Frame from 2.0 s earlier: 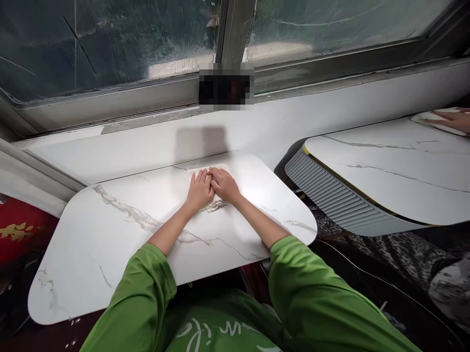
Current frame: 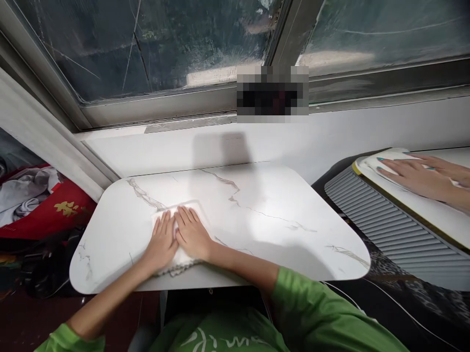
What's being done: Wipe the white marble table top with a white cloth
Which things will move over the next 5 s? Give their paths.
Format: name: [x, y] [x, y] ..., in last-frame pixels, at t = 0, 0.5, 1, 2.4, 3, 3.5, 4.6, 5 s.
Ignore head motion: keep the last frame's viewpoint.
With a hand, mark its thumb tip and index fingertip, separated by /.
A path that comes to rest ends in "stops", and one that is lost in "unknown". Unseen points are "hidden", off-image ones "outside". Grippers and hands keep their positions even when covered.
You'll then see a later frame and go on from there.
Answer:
folded white cloth: [178, 238] [176, 186] [201, 232] [300, 249] [295, 185] [279, 182] [241, 188] [240, 198]
left hand: [177, 234]/[176, 215] [174, 181]/[175, 174] [205, 231]/[202, 210] [316, 251]/[301, 225] [296, 187]/[296, 174] [284, 181]/[281, 170] [242, 180]/[242, 172] [240, 191]/[238, 181]
right hand: [176, 229]/[174, 213] [176, 178]/[173, 173] [204, 224]/[197, 209] [308, 238]/[293, 221] [296, 179]/[290, 171] [287, 175]/[283, 169] [246, 182]/[242, 172] [245, 191]/[242, 180]

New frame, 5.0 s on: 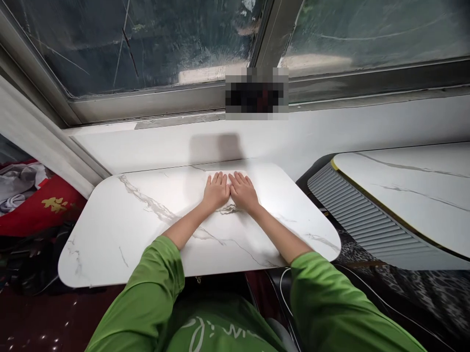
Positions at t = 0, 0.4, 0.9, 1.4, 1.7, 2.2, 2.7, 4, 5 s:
folded white cloth: [227, 193] [217, 234] [196, 187] [181, 227] [172, 237] [164, 193] [203, 243] [258, 243] [241, 181]
left hand: [227, 186]/[225, 176] [218, 228]/[219, 211] [194, 180]/[196, 172] [181, 221]/[182, 206] [170, 230]/[173, 213] [162, 188]/[165, 179] [206, 239]/[203, 218] [265, 241]/[260, 219] [246, 177]/[244, 168]
right hand: [231, 186]/[230, 176] [220, 227]/[217, 208] [198, 182]/[198, 172] [185, 221]/[182, 206] [173, 232]/[171, 213] [166, 189]/[165, 179] [207, 238]/[200, 218] [264, 238]/[258, 216] [247, 175]/[242, 167]

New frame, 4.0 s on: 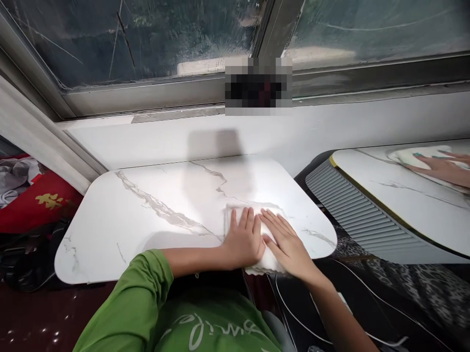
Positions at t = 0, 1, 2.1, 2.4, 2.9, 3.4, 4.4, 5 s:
folded white cloth: [257, 239] [240, 176] [265, 173] [262, 167] [277, 201] [274, 218] [239, 202] [223, 220]
left hand: [264, 237]/[259, 214] [245, 173]/[244, 163] [272, 171]/[270, 160] [265, 161]/[265, 153] [283, 200]/[281, 185] [280, 219]/[280, 201] [245, 199]/[244, 185] [227, 217]/[228, 200]
right hand: [263, 233]/[257, 211] [246, 171]/[241, 162] [272, 165]/[265, 160] [266, 157]/[260, 152] [282, 194]/[276, 183] [280, 211]/[274, 196] [244, 193]/[239, 182] [226, 211]/[223, 195]

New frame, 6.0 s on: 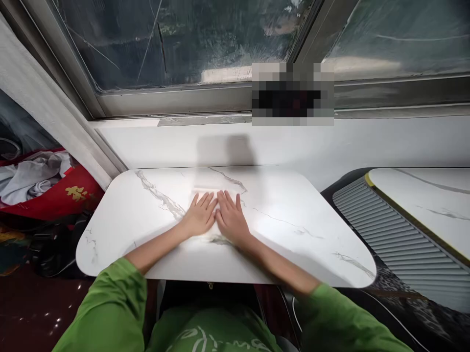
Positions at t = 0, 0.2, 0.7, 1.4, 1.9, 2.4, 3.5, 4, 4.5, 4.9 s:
folded white cloth: [212, 215] [201, 243] [185, 206] [169, 211] [141, 234] [142, 181] [135, 225] [180, 187] [213, 254] [219, 208]
left hand: [215, 214]/[218, 200] [204, 242]/[210, 224] [184, 197]/[188, 188] [171, 208]/[174, 196] [140, 230]/[144, 214] [140, 172]/[144, 170] [133, 222]/[139, 212] [181, 181]/[182, 176] [227, 257]/[220, 233] [223, 205]/[225, 194]
right hand: [218, 211]/[216, 194] [208, 240]/[208, 216] [186, 202]/[185, 188] [171, 213]/[171, 197] [139, 237]/[140, 217] [141, 178]/[144, 168] [133, 231]/[136, 211] [183, 185]/[181, 175] [221, 254]/[213, 229] [224, 201]/[218, 189]

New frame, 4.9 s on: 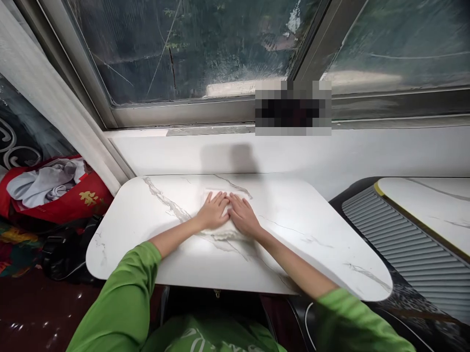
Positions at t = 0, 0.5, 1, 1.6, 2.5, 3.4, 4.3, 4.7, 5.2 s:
folded white cloth: [225, 214] [228, 187] [281, 268] [257, 193] [328, 241] [302, 204] [274, 201] [262, 186] [270, 230]
left hand: [230, 212]/[231, 200] [232, 185]/[231, 177] [296, 281]/[291, 251] [265, 191]/[267, 182] [347, 241]/[345, 223] [313, 205]/[310, 190] [282, 201]/[280, 188] [267, 184]/[268, 175] [278, 233]/[279, 213]
right hand: [230, 207]/[225, 195] [233, 182]/[228, 175] [294, 264]/[280, 242] [266, 186]/[257, 179] [344, 234]/[330, 215] [311, 198]/[302, 189] [280, 194]/[273, 186] [268, 180]/[261, 174] [275, 224]/[268, 213]

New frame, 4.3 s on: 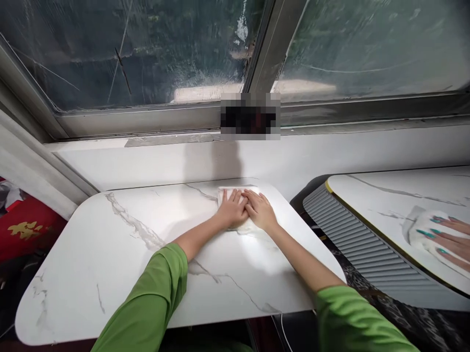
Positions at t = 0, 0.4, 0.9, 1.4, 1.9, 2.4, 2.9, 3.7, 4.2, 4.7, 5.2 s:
folded white cloth: [242, 209] [230, 195] [238, 243] [217, 239] [206, 198] [204, 259] [189, 254] [177, 214] [154, 292] [145, 212] [147, 212]
left hand: [249, 209]/[247, 196] [235, 192]/[235, 182] [245, 246]/[246, 224] [222, 237]/[227, 220] [209, 194]/[212, 184] [211, 258]/[211, 234] [194, 253]/[196, 230] [179, 215]/[182, 202] [159, 294]/[164, 266] [145, 213]/[149, 201] [148, 208]/[150, 198]
right hand: [247, 202]/[240, 194] [235, 188]/[229, 181] [242, 236]/[236, 224] [224, 229]/[217, 214] [210, 190]/[205, 182] [210, 249]/[204, 230] [193, 244]/[189, 226] [180, 209]/[177, 198] [157, 285]/[154, 259] [145, 207]/[145, 197] [149, 204]/[147, 197]

